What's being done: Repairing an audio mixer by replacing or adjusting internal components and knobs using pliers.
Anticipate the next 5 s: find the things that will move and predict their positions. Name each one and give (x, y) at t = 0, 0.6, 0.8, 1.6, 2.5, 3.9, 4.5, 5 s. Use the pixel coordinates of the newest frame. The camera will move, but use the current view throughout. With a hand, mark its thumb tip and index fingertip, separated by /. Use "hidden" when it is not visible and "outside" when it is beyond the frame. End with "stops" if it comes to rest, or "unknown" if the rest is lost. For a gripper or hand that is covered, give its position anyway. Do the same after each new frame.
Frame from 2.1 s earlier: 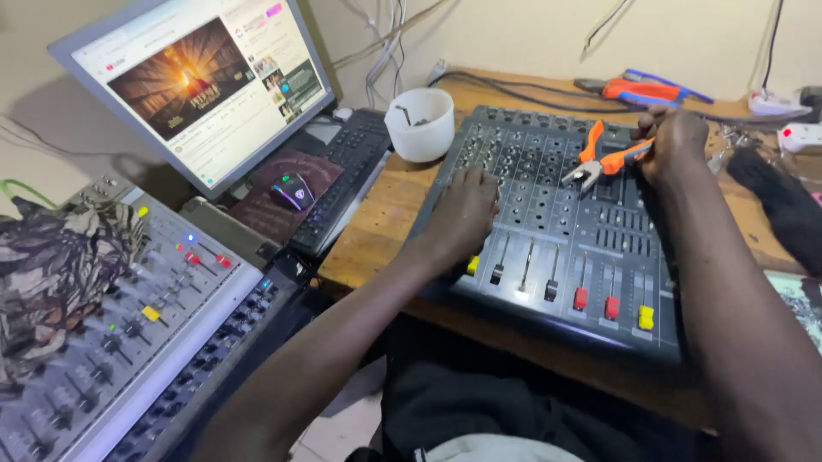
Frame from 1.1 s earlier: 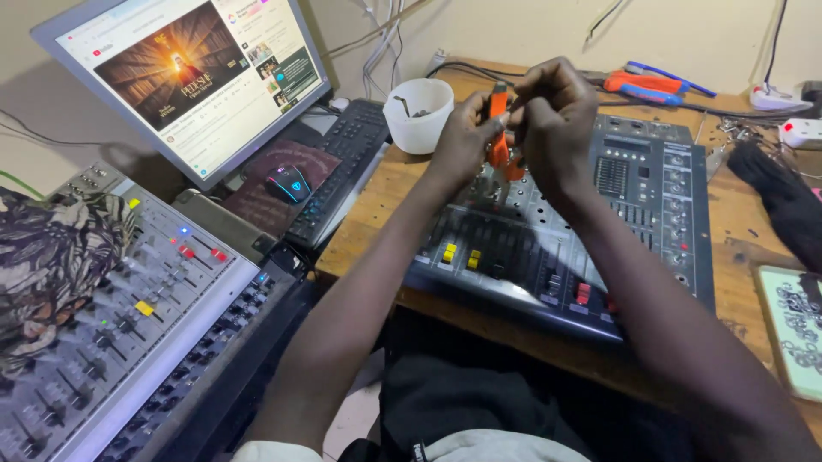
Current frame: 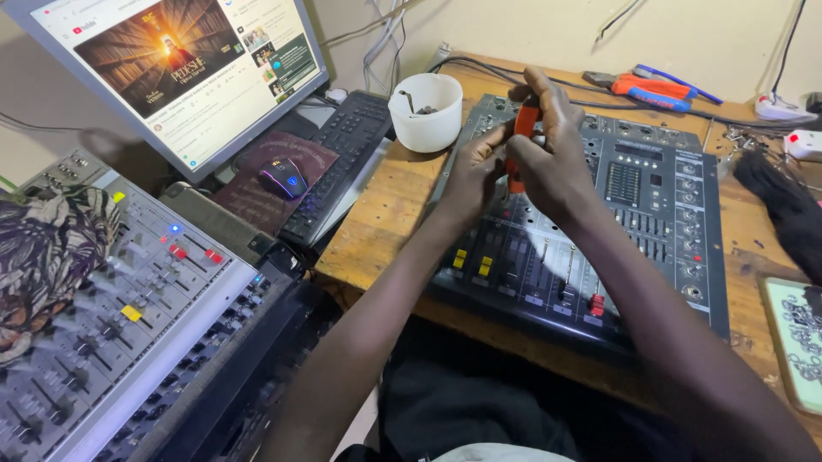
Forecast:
orange-handled pliers: (519, 151) (550, 170) (574, 140) (620, 162) (525, 155) (528, 154) (554, 158) (630, 148)
left hand: (516, 143)/(529, 124) (556, 161)/(546, 152) (550, 168)/(528, 141) (528, 208)/(518, 194) (523, 134)/(521, 97) (522, 141)/(530, 114) (551, 192)/(542, 177) (524, 215)/(518, 201)
right hand: (515, 147)/(528, 70) (548, 109)/(533, 83) (618, 77)/(611, 44) (669, 140)/(644, 95) (567, 116)/(559, 98) (546, 136)/(522, 77) (560, 143)/(572, 136) (659, 111)/(645, 73)

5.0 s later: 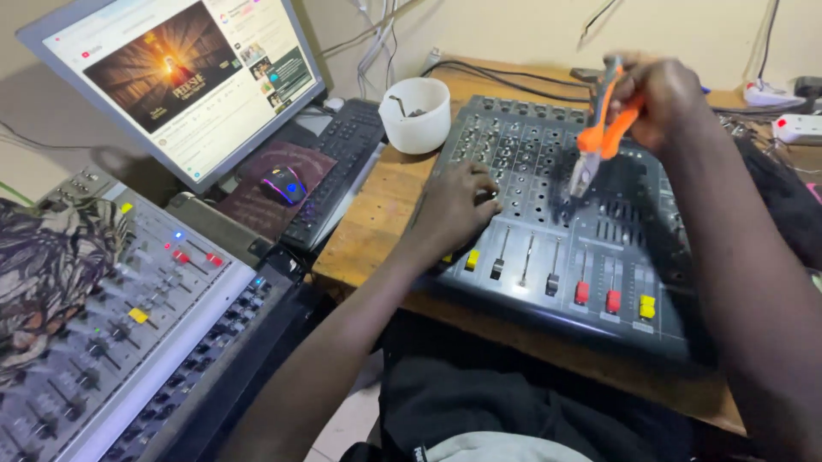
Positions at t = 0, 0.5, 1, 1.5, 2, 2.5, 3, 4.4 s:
orange-handled pliers: (600, 137) (615, 155) (609, 159) (604, 161) (604, 163) (603, 162) (596, 166) (623, 163)
left hand: (501, 205)/(496, 192) (509, 196)/(495, 185) (502, 187)/(496, 184) (517, 197)/(487, 204) (503, 185)/(484, 206) (493, 185)/(489, 195) (509, 189)/(493, 188) (733, 181)/(732, 189)
right hand: (624, 100)/(609, 64) (654, 127)/(647, 101) (642, 136)/(634, 104) (637, 137)/(626, 111) (637, 135)/(624, 112) (641, 136)/(623, 112) (620, 123)/(609, 116) (784, 201)/(787, 195)

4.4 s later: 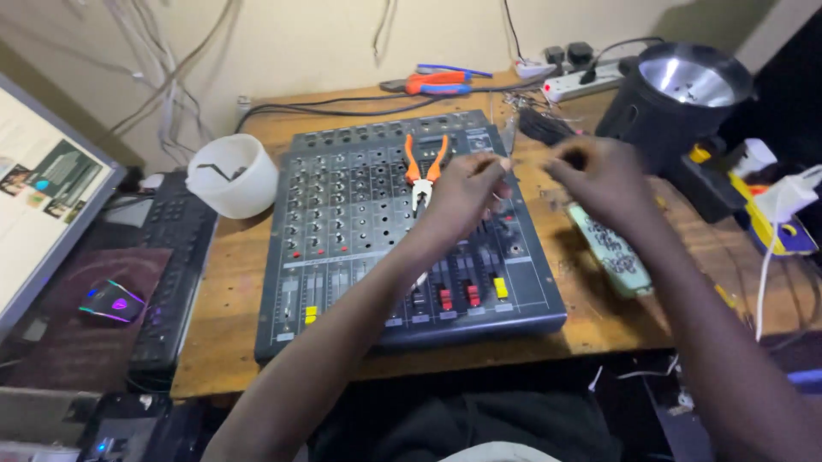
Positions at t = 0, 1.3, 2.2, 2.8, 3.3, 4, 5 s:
orange-handled pliers: (424, 175) (329, 170) (299, 193) (289, 192) (291, 190) (398, 163) (417, 172)
left hand: (508, 164)/(512, 169) (310, 216)/(306, 190) (305, 202)/(306, 191) (296, 206)/(296, 192) (284, 201)/(292, 185) (332, 235)/(327, 235) (339, 235)/(324, 225)
right hand: (547, 168)/(549, 162) (334, 155)/(306, 130) (288, 193)/(268, 144) (267, 185)/(234, 145) (286, 193)/(279, 138) (391, 111)/(383, 105) (349, 212)/(332, 212)

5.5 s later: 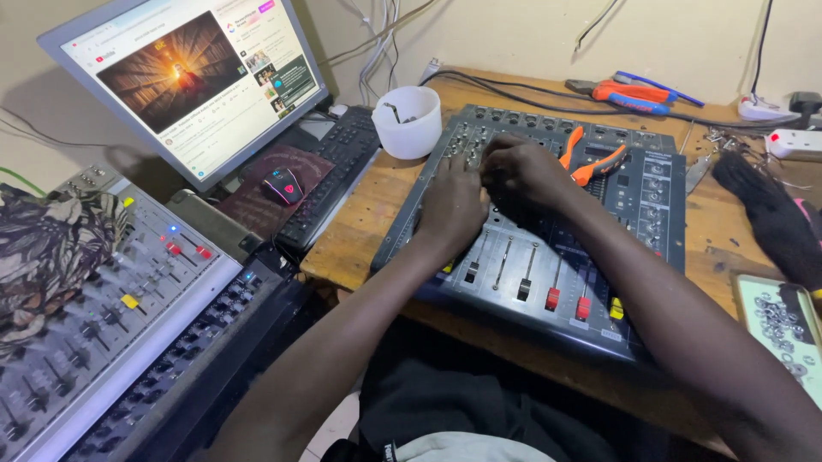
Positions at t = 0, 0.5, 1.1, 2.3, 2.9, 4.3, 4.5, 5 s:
left hand: (483, 192)/(471, 180) (484, 187)/(471, 175) (489, 191)/(469, 173) (480, 187)/(468, 181) (488, 185)/(468, 165) (481, 163)/(483, 164) (469, 188)/(481, 180) (469, 195)/(477, 189)
right hand: (492, 180)/(483, 174) (494, 181)/(485, 176) (494, 180)/(483, 174) (497, 180)/(484, 171) (496, 180)/(481, 169) (724, 226)/(728, 225) (787, 306)/(780, 300) (714, 206)/(707, 199)

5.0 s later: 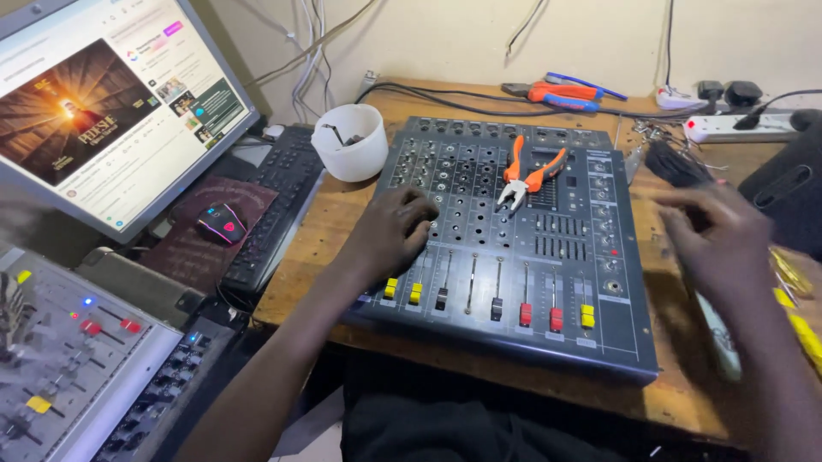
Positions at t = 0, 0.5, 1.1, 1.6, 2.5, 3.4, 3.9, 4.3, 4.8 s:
left hand: (428, 225)/(435, 217) (422, 221)/(430, 198) (435, 163)/(432, 148) (425, 166)/(428, 149) (425, 170)/(426, 159) (426, 173)/(430, 159) (421, 170)/(426, 153) stops
right hand: (664, 209)/(657, 202) (466, 155)/(453, 143) (459, 164)/(448, 151) (460, 165)/(449, 152) (454, 176)/(444, 165) (443, 172)/(443, 170) (462, 167)/(447, 156) (459, 165)/(444, 159) (450, 166)/(441, 165)

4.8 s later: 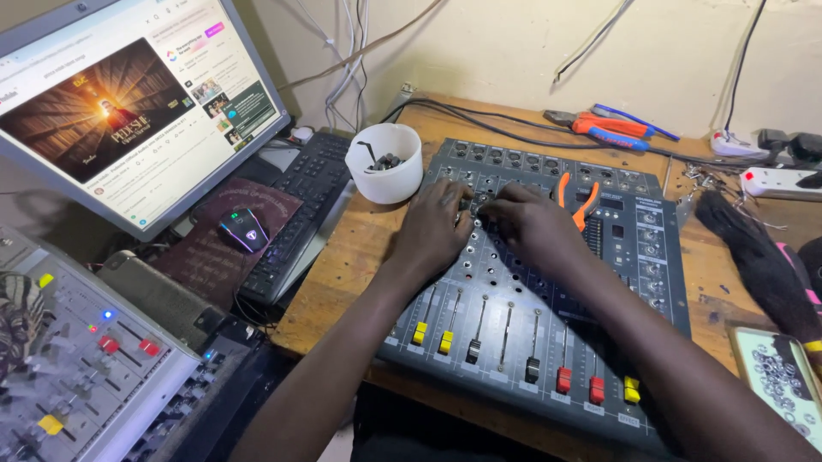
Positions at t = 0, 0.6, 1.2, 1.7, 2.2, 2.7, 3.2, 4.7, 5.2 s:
left hand: (467, 217)/(471, 198) (466, 219)/(470, 200) (461, 217)/(472, 199) (462, 228)/(468, 225) (460, 237)/(468, 230) (458, 235)/(463, 224) (455, 238)/(468, 228) (443, 278)/(451, 276) (444, 280)/(451, 275)
right hand: (497, 218)/(487, 214) (504, 241)/(479, 226) (513, 239)/(482, 208) (508, 236)/(481, 210) (499, 237)/(479, 212) (487, 256)/(469, 219) (502, 251)/(474, 218) (509, 287)/(464, 267) (494, 297)/(461, 285)

